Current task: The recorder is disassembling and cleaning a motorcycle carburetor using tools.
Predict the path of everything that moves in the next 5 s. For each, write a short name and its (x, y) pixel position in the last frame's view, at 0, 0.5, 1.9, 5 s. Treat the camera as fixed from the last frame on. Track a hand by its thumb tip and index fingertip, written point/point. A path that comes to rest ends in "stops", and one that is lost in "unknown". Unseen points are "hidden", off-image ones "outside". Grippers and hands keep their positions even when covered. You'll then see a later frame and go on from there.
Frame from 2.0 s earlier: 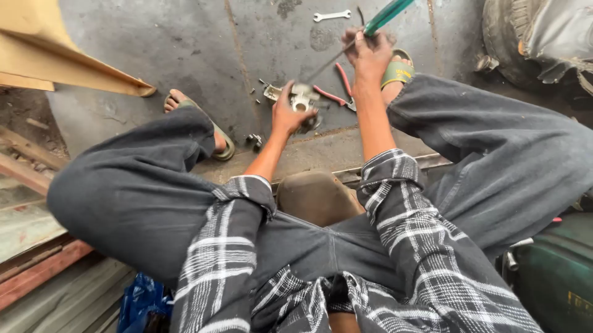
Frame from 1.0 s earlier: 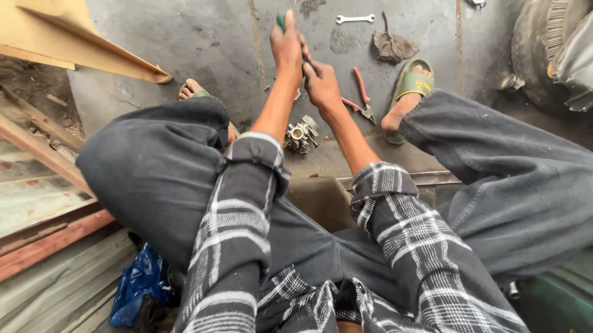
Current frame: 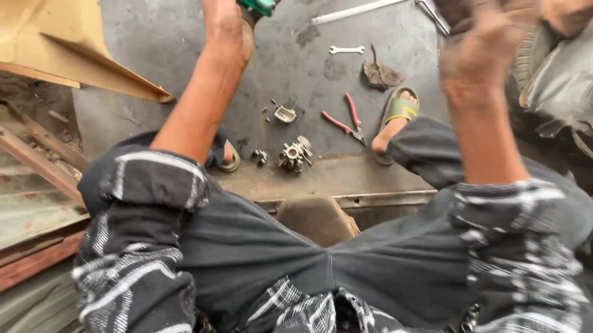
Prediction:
long green-handled screwdriver: (295, 11) outside (414, 73) hidden
metal carburetor body: (295, 154) (295, 154) (295, 154) outside
right hand: outside outside (410, 82)/(410, 81) unknown

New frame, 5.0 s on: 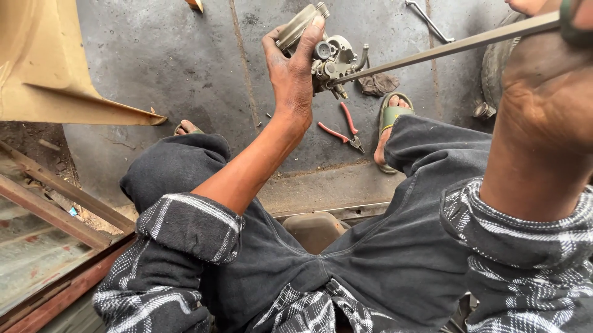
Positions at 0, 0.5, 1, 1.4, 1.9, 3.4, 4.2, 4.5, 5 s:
long green-handled screwdriver: hidden hidden hidden (471, 26) (480, 28) outside outside outside outside
metal carburetor body: (322, 57) (323, 58) (323, 59) (323, 58) (326, 56) (293, 85) (296, 93) stops
left hand: (316, 31)/(291, 26) (314, 33)/(293, 29) (323, 31)/(289, 28) (321, 30)/(291, 31) (321, 26)/(303, 29) (289, 52)/(263, 63) (295, 59)/(268, 70) (295, 58)/(273, 70) (295, 57)/(275, 69)

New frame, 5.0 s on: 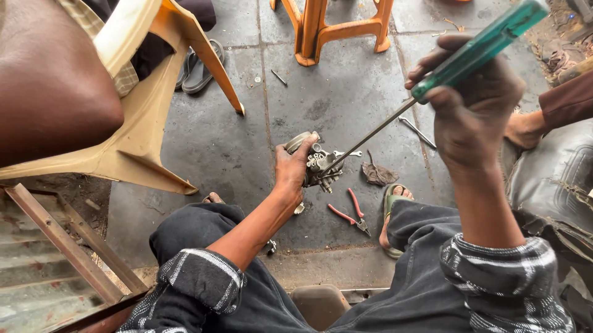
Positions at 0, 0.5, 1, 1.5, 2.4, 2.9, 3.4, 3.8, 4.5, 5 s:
right hand: (435, 90)/(444, 48) (418, 91)/(431, 58) (413, 93)/(431, 70) (417, 95)/(426, 73) (409, 104)/(422, 80) (417, 101)/(431, 69) (418, 98)/(433, 67) (413, 98)/(428, 68) (425, 101)/(428, 66) (418, 101)/(425, 67)

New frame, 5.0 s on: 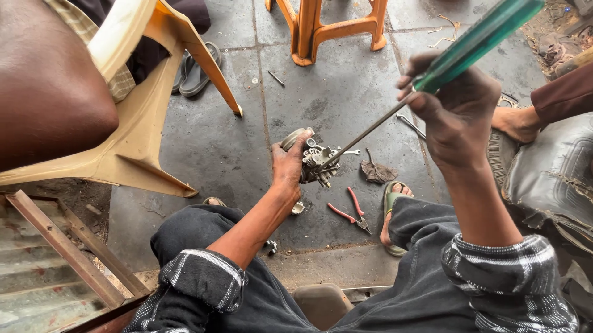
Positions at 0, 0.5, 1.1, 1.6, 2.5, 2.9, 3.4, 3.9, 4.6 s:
long green-handled screwdriver: (408, 98) (404, 106) (406, 99) (409, 90) (410, 93) (407, 93) (386, 102) (370, 109) (377, 109)
metal carburetor body: (313, 158) (314, 158) (314, 159) (314, 159) (315, 157) (314, 157) (310, 147) (307, 144) (308, 142)
left hand: (309, 132)/(292, 140) (310, 132)/(293, 141) (310, 133)/(293, 141) (310, 133)/(293, 141) (311, 131)/(294, 139) (310, 131)/(294, 139) (308, 122)/(290, 130) (303, 118)/(288, 126) (303, 117)/(288, 124)
right hand: (411, 95)/(418, 61) (414, 104)/(420, 76) (419, 95)/(431, 50) (419, 91)/(428, 46) (419, 90)/(430, 61) (416, 90)/(429, 58) (381, 95)/(389, 82) (376, 96)/(384, 84) (403, 90)/(398, 85)

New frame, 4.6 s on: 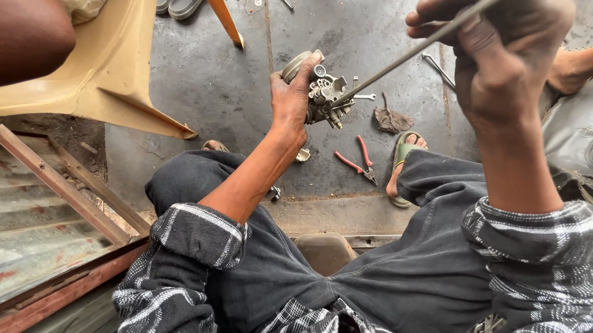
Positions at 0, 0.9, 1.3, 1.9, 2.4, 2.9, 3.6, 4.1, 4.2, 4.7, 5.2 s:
long green-handled screwdriver: (422, 46) (407, 45) (412, 44) (406, 44) (406, 47) (409, 49) (410, 45) (415, 48) (416, 47) (412, 48) (408, 47)
right hand: (463, 18)/(458, 9) (432, 17)/(442, 3) (441, 31)/(446, 18) (443, 30)/(439, 22) (432, 20)/(440, 18) (439, 23)/(441, 23) (447, 22)/(444, 12) (444, 25)/(447, 16) (448, 32)/(451, 11) (436, 25)/(457, 0) (441, 23)/(446, 2)

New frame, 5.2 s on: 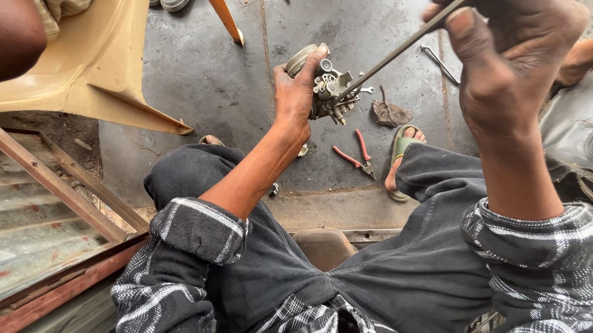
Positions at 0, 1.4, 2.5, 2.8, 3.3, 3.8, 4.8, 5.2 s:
long green-handled screwdriver: (410, 42) (418, 43) (435, 41) (467, 49) (385, 161) (384, 154) stops
metal carburetor body: (325, 85) (327, 86) (326, 81) (329, 82) (330, 87) (324, 83) (320, 70) (324, 68)
left hand: (322, 53)/(300, 63) (325, 55)/(302, 63) (322, 52)/(300, 60) (321, 52)/(302, 60) (325, 55)/(308, 61) (320, 55)/(292, 62) (317, 47)/(283, 57) (321, 47)/(284, 59)
right hand: (446, 16)/outside (437, 35)/(445, 23) (532, 21)/(515, 21) (536, 22)/(532, 22) (385, 152)/(388, 151) (380, 82)/(380, 84) (331, 93)/(337, 91) (331, 92)/(339, 98)

